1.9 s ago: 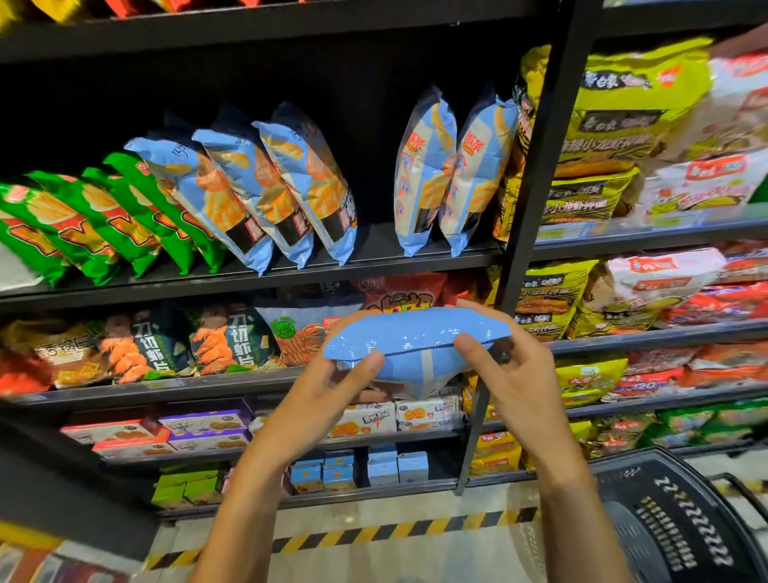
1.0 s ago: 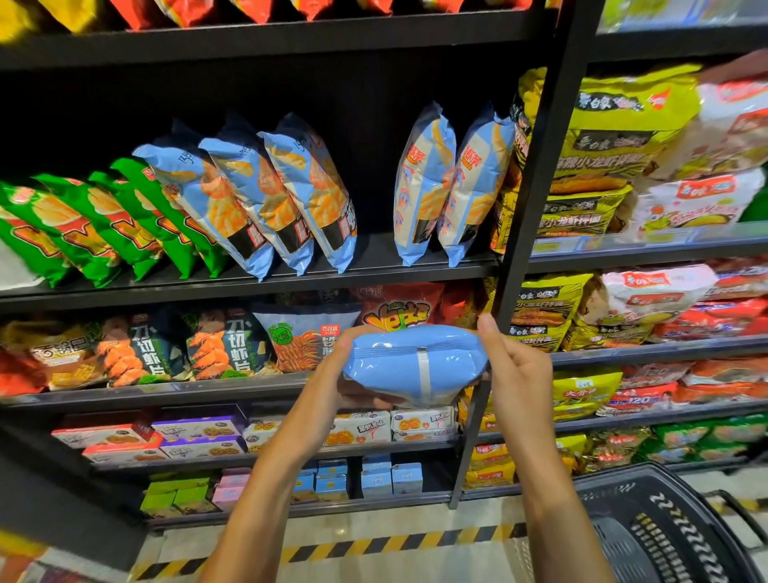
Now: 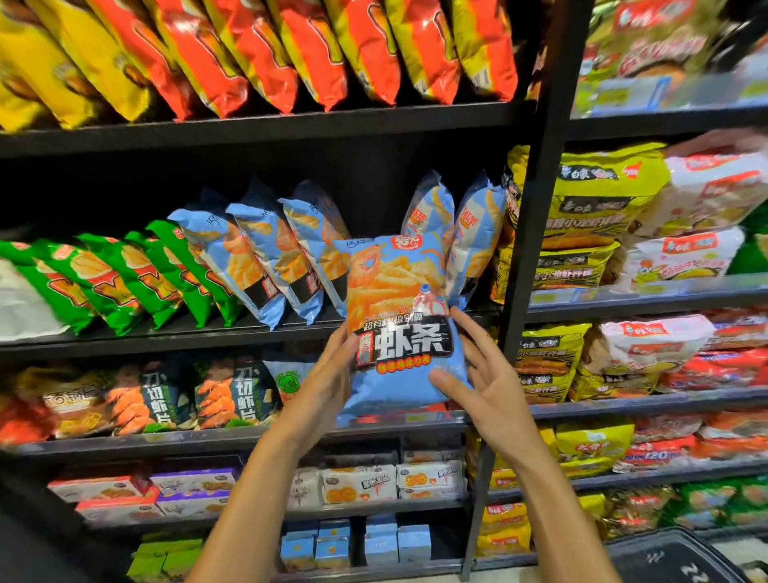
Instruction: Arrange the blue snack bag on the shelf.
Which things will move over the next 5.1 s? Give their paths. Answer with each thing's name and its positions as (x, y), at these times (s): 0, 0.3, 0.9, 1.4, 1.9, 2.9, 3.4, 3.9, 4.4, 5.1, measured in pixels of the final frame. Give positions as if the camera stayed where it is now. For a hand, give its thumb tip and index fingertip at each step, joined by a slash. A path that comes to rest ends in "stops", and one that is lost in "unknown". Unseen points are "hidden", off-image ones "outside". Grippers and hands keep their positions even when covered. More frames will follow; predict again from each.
blue shrimp snack bag: (400, 325) (378, 259) (375, 211) (379, 228) (388, 233) (380, 241) stops
blue shrimp snack bag: (318, 243) (318, 243) (318, 243) (318, 243) (318, 243) (318, 243) (313, 233) (304, 224) (262, 274) (269, 347)
left hand: (355, 321)/(371, 327) (372, 292)/(365, 268) (387, 252)/(344, 215) (390, 276)/(359, 234) (385, 279)/(375, 235) (271, 273)/(281, 240) (254, 275)/(267, 243) (255, 276)/(264, 241) (273, 299)/(278, 282) (222, 321)/(252, 314)
right hand: (435, 375)/(451, 318) (416, 316)/(434, 263) (405, 251)/(453, 201) (418, 253)/(449, 214) (417, 251)/(453, 216) (331, 272)/(349, 224) (312, 258)/(338, 226) (309, 259)/(331, 217) (274, 359)/(287, 304) (298, 318)/(315, 293)

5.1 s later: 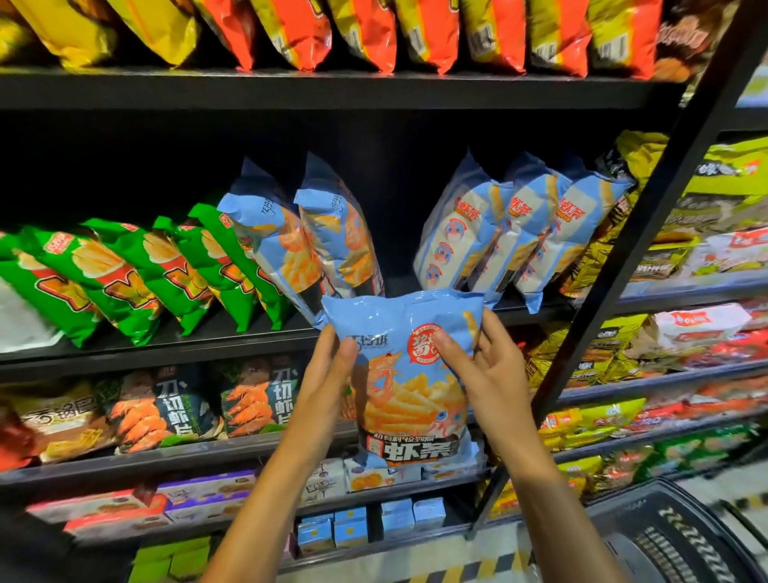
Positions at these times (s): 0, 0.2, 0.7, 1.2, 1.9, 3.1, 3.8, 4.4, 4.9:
blue shrimp snack bag: (406, 375) (400, 399) (407, 418) (415, 425) (422, 429) (413, 402) (441, 378) (439, 357) (412, 361)
left hand: (352, 348)/(358, 329) (358, 342)/(359, 324) (366, 364)/(368, 344) (392, 394)/(391, 370) (398, 390)/(403, 379) (355, 333)/(383, 326) (384, 367)/(416, 354) (419, 403)/(385, 338) (371, 359)/(374, 348)
right hand: (440, 339)/(447, 305) (433, 363)/(442, 325) (483, 349)/(477, 392) (482, 355)/(479, 397) (449, 382)/(443, 379) (434, 414)/(438, 365) (482, 341)/(451, 343) (478, 344)/(463, 337) (514, 363)/(453, 350)

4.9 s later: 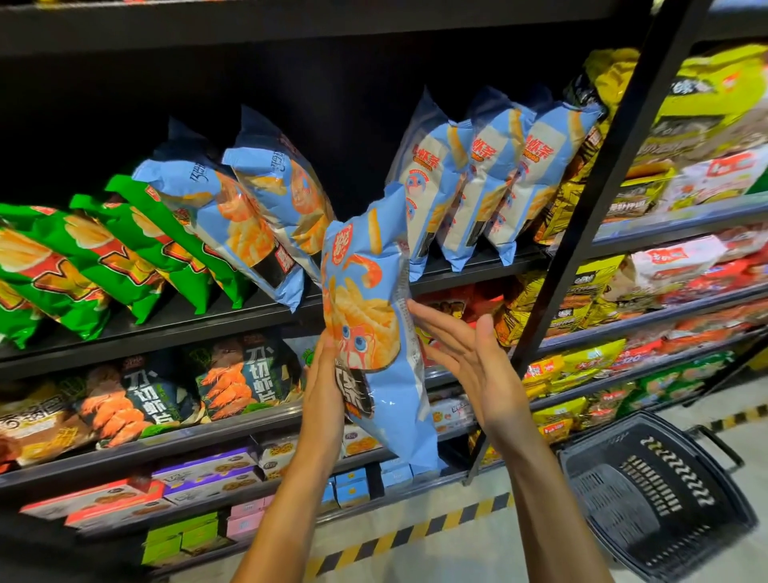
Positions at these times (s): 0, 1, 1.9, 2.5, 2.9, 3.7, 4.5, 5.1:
blue shrimp snack bag: (374, 327) (431, 322) (491, 387) (492, 389) (491, 381) (392, 278) (358, 154) (378, 173)
left hand: (330, 330)/(338, 317) (393, 351)/(398, 307) (472, 411)/(440, 353) (434, 372)/(443, 385) (420, 362)/(449, 352) (329, 318)/(330, 286) (376, 213)/(328, 165) (396, 218)/(345, 163)
right hand: (476, 319)/(415, 312) (474, 367)/(477, 302) (541, 370)/(525, 339) (553, 353)/(528, 352) (554, 339)/(519, 340) (441, 331)/(453, 250) (409, 234)/(445, 215) (409, 239)/(439, 228)

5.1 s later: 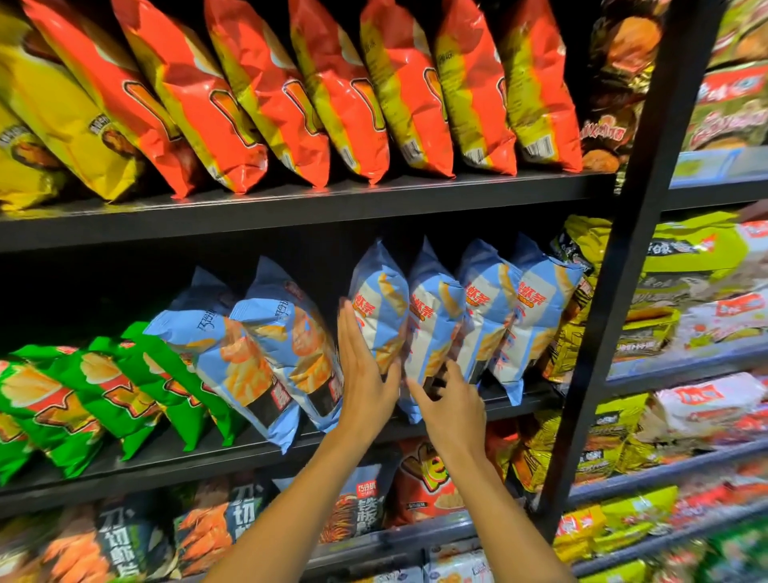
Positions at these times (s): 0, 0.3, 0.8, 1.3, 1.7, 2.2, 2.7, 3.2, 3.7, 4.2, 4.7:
blue shrimp snack bag: (294, 343) (294, 343) (294, 343) (290, 332) (300, 336) (292, 387) (286, 515) outside outside outside outside
left hand: (396, 357)/(346, 308) (394, 363)/(354, 318) (320, 359)/(298, 304) (207, 388)/(205, 333) (216, 386)/(211, 336) (350, 471)/(281, 399) (293, 564)/(270, 516) outside/(201, 524) outside outside outside
right hand: (409, 377)/(442, 364) (407, 377)/(446, 358) (421, 378)/(440, 344) (284, 388)/(321, 331) (290, 381)/(335, 323) (313, 497)/(357, 402) (376, 499)/(407, 414) (270, 578)/(300, 491) outside outside outside

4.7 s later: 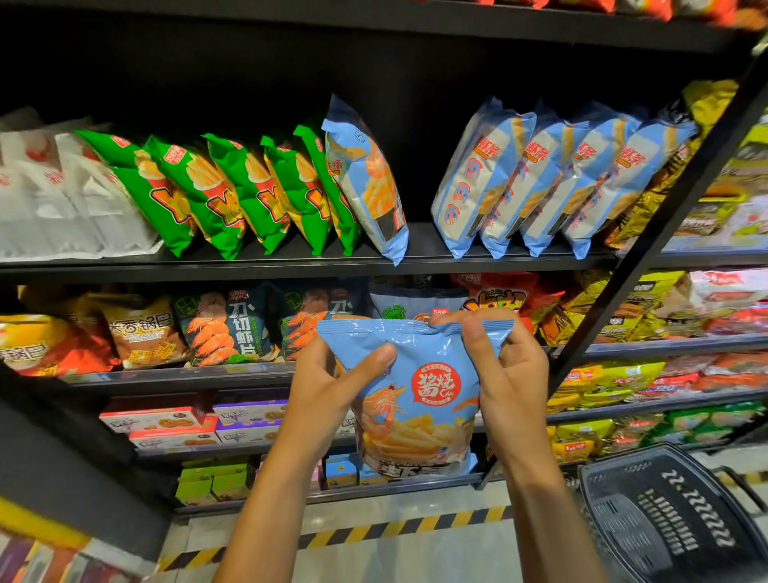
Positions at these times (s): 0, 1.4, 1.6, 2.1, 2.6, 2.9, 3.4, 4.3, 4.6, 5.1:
blue shrimp snack bag: (414, 394) (395, 406) (383, 378) (414, 368) (407, 357) (399, 328) (356, 325) (397, 321) (397, 332) (408, 348)
left hand: (386, 347)/(383, 328) (362, 344)/(362, 328) (337, 325)/(331, 314) (340, 349)/(387, 339) (353, 345)/(374, 326) (371, 351)/(356, 311) (318, 333)/(345, 334) (368, 353)/(364, 299) (376, 366)/(385, 304) (384, 386)/(373, 309)
right hand: (468, 321)/(459, 324) (480, 322)/(448, 316) (417, 390)/(425, 332) (457, 322)/(429, 323) (454, 322)/(434, 307) (444, 312)/(428, 295) (448, 335)/(391, 319) (456, 315)/(457, 278) (471, 343)/(453, 297) (450, 376)/(449, 310)

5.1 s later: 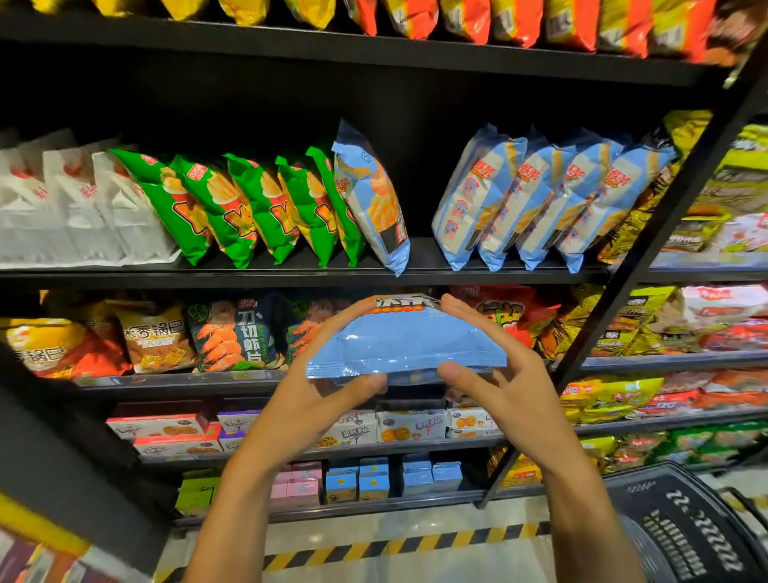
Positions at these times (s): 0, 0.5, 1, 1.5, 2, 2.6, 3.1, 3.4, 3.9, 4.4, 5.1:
blue shrimp snack bag: (406, 340) (426, 356) (424, 351) (432, 312) (448, 228) (428, 163) (444, 169) (443, 176) (448, 181) (441, 181) (441, 181)
blue shrimp snack bag: (371, 200) (371, 200) (371, 200) (371, 200) (371, 200) (371, 200) (371, 200) (371, 200) (371, 200) (371, 200) (374, 169)
left hand: (384, 377)/(375, 309) (402, 388)/(397, 325) (370, 331)/(407, 344) (410, 360)/(431, 323) (422, 249)/(408, 224) (444, 195)/(402, 170) (455, 203)/(416, 156) (452, 213)/(429, 161) (460, 216)/(437, 163) (377, 199)/(376, 142) (315, 209)/(315, 161)
right hand: (443, 369)/(444, 310) (467, 334)/(457, 329) (467, 336)/(459, 325) (471, 329)/(471, 293) (477, 283)/(501, 226) (494, 209)/(538, 173) (466, 212)/(512, 175) (467, 213)/(510, 176) (467, 212)/(509, 175) (426, 214)/(461, 167) (371, 213)/(408, 182)

